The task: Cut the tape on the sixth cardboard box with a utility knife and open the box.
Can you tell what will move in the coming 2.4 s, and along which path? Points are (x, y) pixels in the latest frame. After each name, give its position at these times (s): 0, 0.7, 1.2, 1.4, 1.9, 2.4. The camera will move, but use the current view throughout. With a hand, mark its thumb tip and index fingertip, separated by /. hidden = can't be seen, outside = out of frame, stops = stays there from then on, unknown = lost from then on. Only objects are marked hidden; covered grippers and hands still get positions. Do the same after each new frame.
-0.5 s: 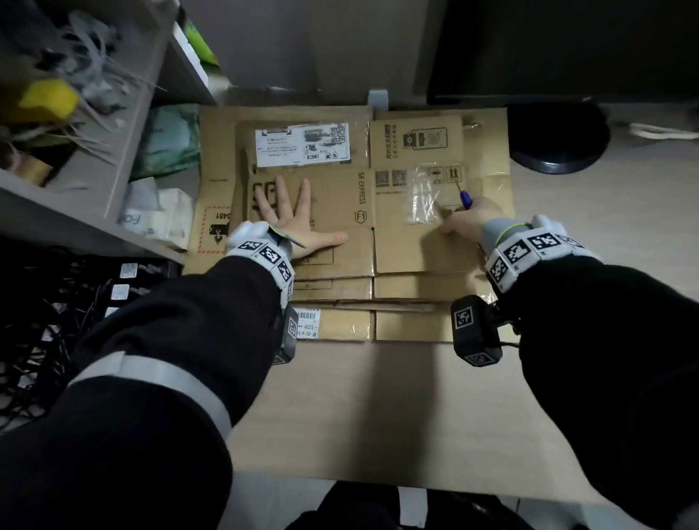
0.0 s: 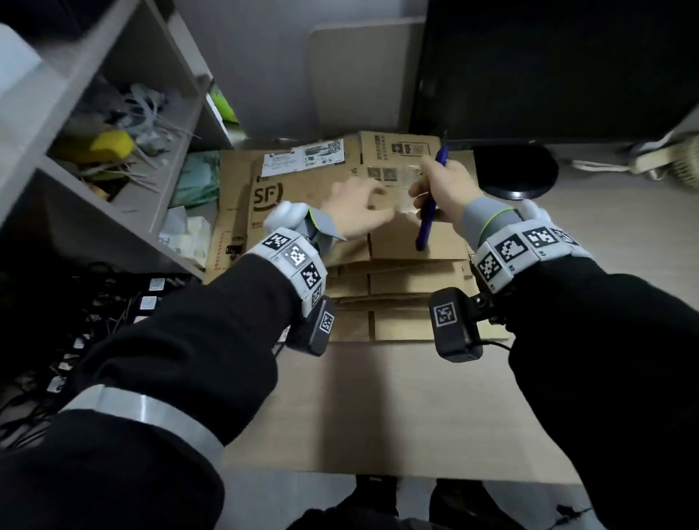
blue utility knife: (433, 199) (467, 209) (546, 178) (532, 211) (508, 236) (495, 241)
left hand: (395, 211)/(383, 193) (461, 214)/(450, 238) (527, 198)/(536, 208) (495, 198)/(490, 195) (431, 222)/(394, 184) (429, 225)/(394, 185)
right hand: (424, 160)/(418, 178) (466, 171)/(461, 190) (525, 172)/(522, 187) (517, 196)/(522, 211) (498, 224)/(497, 233) (492, 230)/(502, 227)

